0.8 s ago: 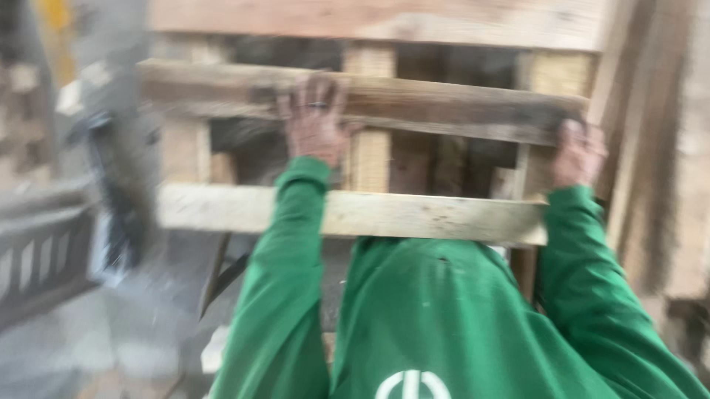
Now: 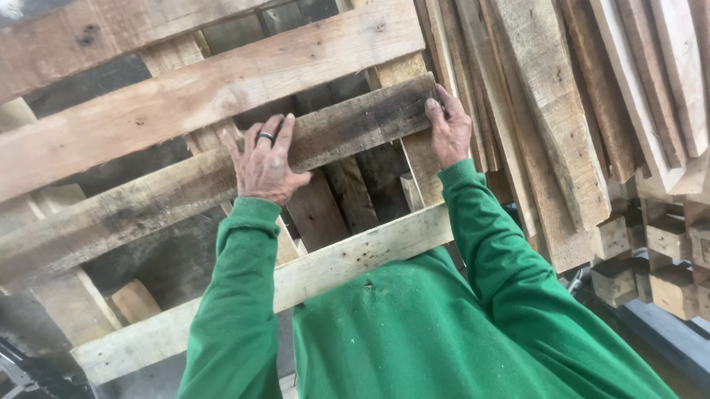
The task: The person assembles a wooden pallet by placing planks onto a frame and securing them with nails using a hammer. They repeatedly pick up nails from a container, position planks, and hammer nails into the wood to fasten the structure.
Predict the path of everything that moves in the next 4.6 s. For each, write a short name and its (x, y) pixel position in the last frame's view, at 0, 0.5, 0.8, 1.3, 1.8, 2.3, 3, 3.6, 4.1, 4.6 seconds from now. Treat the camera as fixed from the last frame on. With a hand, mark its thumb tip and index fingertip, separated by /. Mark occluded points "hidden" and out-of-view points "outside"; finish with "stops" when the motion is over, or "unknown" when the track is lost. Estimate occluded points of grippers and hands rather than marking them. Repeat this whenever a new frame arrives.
dark weathered plank: (216, 180) (216, 169) (212, 163) (212, 163) (212, 163) (259, 166) (593, 61) stops
wide pinkish plank: (200, 98) (200, 98) (200, 98) (193, 101) (199, 90) (211, 84) stops
pale split plank: (683, 67) (683, 67) (683, 67) (683, 67) (683, 67) (683, 67) (683, 67) outside (275, 137) (240, 188)
left hand: (310, 180)/(289, 115) (309, 176)/(286, 111) (301, 142)/(262, 92) (277, 114)/(245, 39) (291, 116)/(248, 43) (306, 187)/(313, 117) (500, 162)/(507, 113) (506, 75)/(491, 39) (290, 175)/(286, 164) (353, 174)/(325, 134)
right hand: (432, 103)/(438, 87) (435, 98)/(434, 84) (434, 76)/(442, 54) (416, 37)/(419, 28) (413, 38)/(426, 20) (376, 168)/(355, 115) (640, 62)/(666, 40) (631, 18)/outside (375, 167)/(351, 124) (440, 97)/(439, 83)

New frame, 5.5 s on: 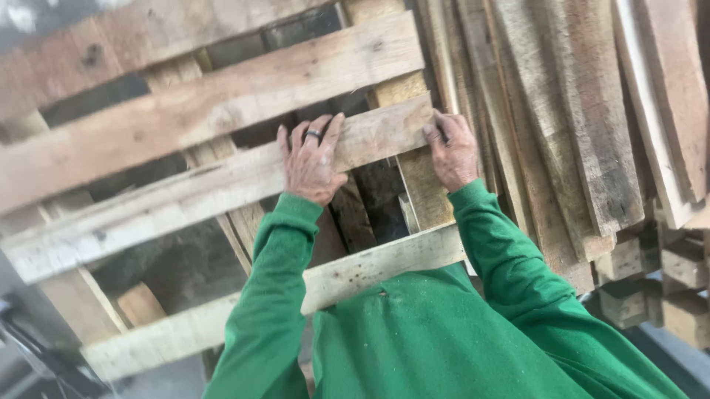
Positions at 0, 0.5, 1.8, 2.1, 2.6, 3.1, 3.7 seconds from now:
pale split plank: (227, 185) (245, 171) stops
reddish-brown plank: (677, 89) (695, 17) (270, 256) (251, 278) (255, 259) (251, 251) (255, 252)
left hand: (345, 179)/(337, 115) (490, 195)/(494, 174) (305, 240)/(274, 221) (270, 245)/(220, 223) (306, 270)/(288, 225) (296, 261)/(276, 214) (296, 227)/(240, 198)
right hand: (425, 127)/(432, 112) (644, 70)/(666, 56) (370, 205)/(367, 195) (331, 221)/(325, 208) (457, 186)/(471, 174) (451, 182)/(459, 172) (457, 171)/(462, 158)

